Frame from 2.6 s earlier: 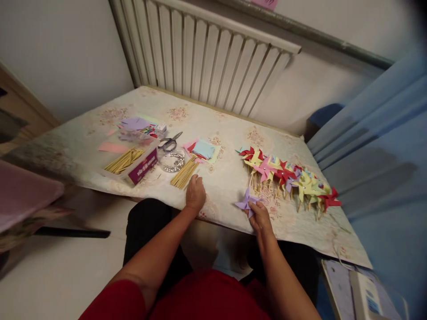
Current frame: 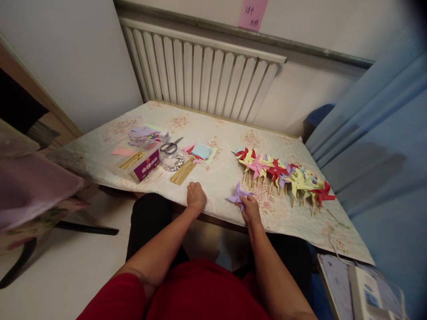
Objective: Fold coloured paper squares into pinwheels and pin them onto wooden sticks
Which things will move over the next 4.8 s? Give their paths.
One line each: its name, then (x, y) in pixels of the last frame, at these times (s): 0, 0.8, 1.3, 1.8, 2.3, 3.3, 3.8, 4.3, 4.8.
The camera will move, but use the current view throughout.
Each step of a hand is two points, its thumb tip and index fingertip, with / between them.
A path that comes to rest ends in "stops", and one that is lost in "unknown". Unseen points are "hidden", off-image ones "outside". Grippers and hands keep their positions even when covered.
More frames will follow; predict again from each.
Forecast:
left hand: (199, 191)/(201, 189) (214, 191)/(214, 188) (214, 187)/(213, 185) (214, 186)/(212, 184) (215, 184)/(211, 188) (214, 184)/(209, 190) (215, 186)/(213, 186) stops

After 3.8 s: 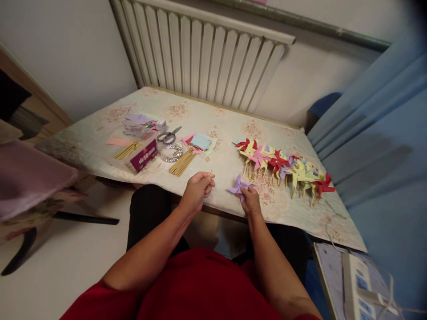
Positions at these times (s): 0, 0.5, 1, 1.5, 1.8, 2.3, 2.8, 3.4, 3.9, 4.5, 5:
purple paper pinwheel: (238, 188) (238, 187) (238, 187) (238, 188) (238, 187) (232, 184) (212, 191) stops
thin wooden stick: (210, 177) (210, 177) (211, 177) (210, 176) (210, 177) (213, 178) (212, 181) (213, 179) (216, 183) stops
left hand: (215, 177)/(213, 178) (215, 176)/(214, 177) (215, 177)/(214, 178) (215, 177)/(214, 178) (214, 178)/(214, 179) (216, 182)/(217, 180) (215, 187)/(211, 185) (213, 189)/(211, 185) (217, 189)/(213, 187) stops
right hand: (240, 187)/(245, 190) (240, 187)/(244, 189) (240, 186)/(244, 189) (240, 187)/(245, 190) (240, 186)/(244, 188) (233, 185)/(235, 183) (217, 188)/(216, 191) (216, 188)/(214, 190) (217, 191)/(215, 191) stops

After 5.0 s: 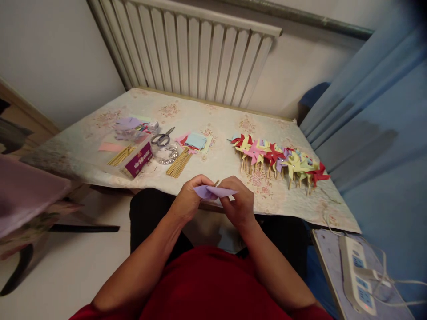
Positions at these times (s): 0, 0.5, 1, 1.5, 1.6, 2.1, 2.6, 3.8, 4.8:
purple paper pinwheel: (212, 192) (215, 191) (228, 199) (233, 208) (233, 207) (231, 207) (225, 190) (217, 153) (218, 155)
thin wooden stick: (216, 183) (217, 188) (219, 193) hidden hidden hidden hidden (214, 166) (214, 168)
left hand: (216, 189)/(212, 187) (216, 189)/(213, 193) (221, 193)/(221, 196) (223, 198)/(224, 203) (223, 198)/(224, 203) (224, 197)/(222, 203) (218, 197)/(217, 198) (216, 175)/(214, 174) (214, 175)/(212, 172)
right hand: (219, 189)/(216, 193) (218, 189)/(219, 190) (223, 196)/(226, 194) (224, 204)/(227, 202) (224, 204)/(227, 202) (222, 206)/(227, 202) (227, 190)/(230, 186) (227, 176)/(226, 178) (215, 170)/(214, 175)

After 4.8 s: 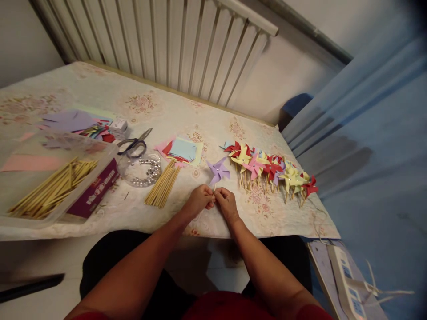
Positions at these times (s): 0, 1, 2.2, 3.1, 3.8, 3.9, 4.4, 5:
purple paper pinwheel: (218, 172) (217, 170) (214, 169) (213, 169) (214, 166) (213, 167) (213, 167) (233, 177)
thin wooden stick: (213, 188) (214, 188) (214, 189) (214, 188) (214, 184) (214, 184) (214, 184) (231, 195)
left hand: (214, 197)/(211, 194) (207, 190)/(212, 180) (209, 192)/(214, 181) (210, 192)/(212, 183) (211, 189)/(210, 187) (209, 188)/(208, 186) (197, 194)/(198, 192) (197, 197)/(197, 196)
right hand: (215, 192)/(214, 198) (215, 191)/(216, 192) (214, 193)/(215, 191) (214, 192)/(214, 191) (215, 190)/(214, 189) (215, 190)/(214, 189) (216, 192)/(214, 190) (231, 203)/(229, 201)

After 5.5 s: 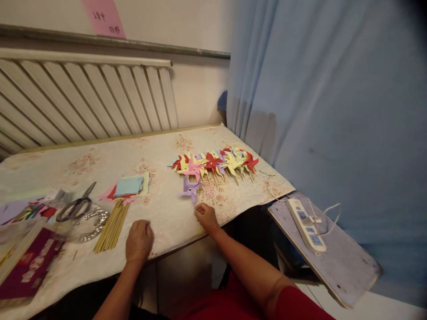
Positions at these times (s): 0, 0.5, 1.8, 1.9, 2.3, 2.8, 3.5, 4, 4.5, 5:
purple paper pinwheel: (191, 189) (207, 183) (232, 170) (235, 169) (245, 165) stops
thin wooden stick: (195, 206) (212, 198) (237, 183) (240, 182) (250, 177) stops
right hand: (197, 212)/(195, 211) (216, 201)/(213, 202) (240, 188)/(238, 189) (243, 186)/(241, 188) (249, 184)/(246, 185) stops

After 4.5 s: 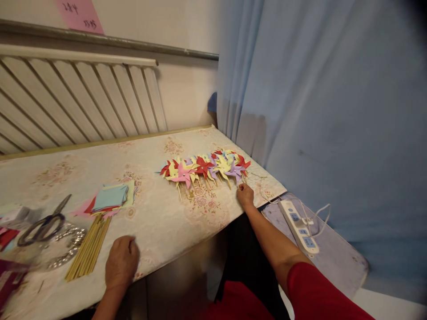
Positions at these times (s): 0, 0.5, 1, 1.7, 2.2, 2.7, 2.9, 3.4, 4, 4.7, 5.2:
left hand: (133, 241)/(135, 239) (133, 241)/(136, 239) (133, 241)/(136, 239) (133, 240)/(136, 239) (133, 240)/(136, 239) (132, 245)/(137, 244) (132, 246)/(137, 244) (132, 243)/(136, 244) (131, 231)/(135, 232) (133, 229)/(139, 231) (129, 229)/(136, 231)
right hand: (241, 189)/(238, 188) (242, 189)/(238, 188) (241, 187)/(238, 187) (242, 188)/(238, 187) (242, 189)/(239, 187) (245, 192)/(244, 189) (235, 197)/(233, 194) (212, 210)/(212, 209) (210, 212)/(212, 209) (121, 205)/(118, 202) (112, 211)/(112, 205)

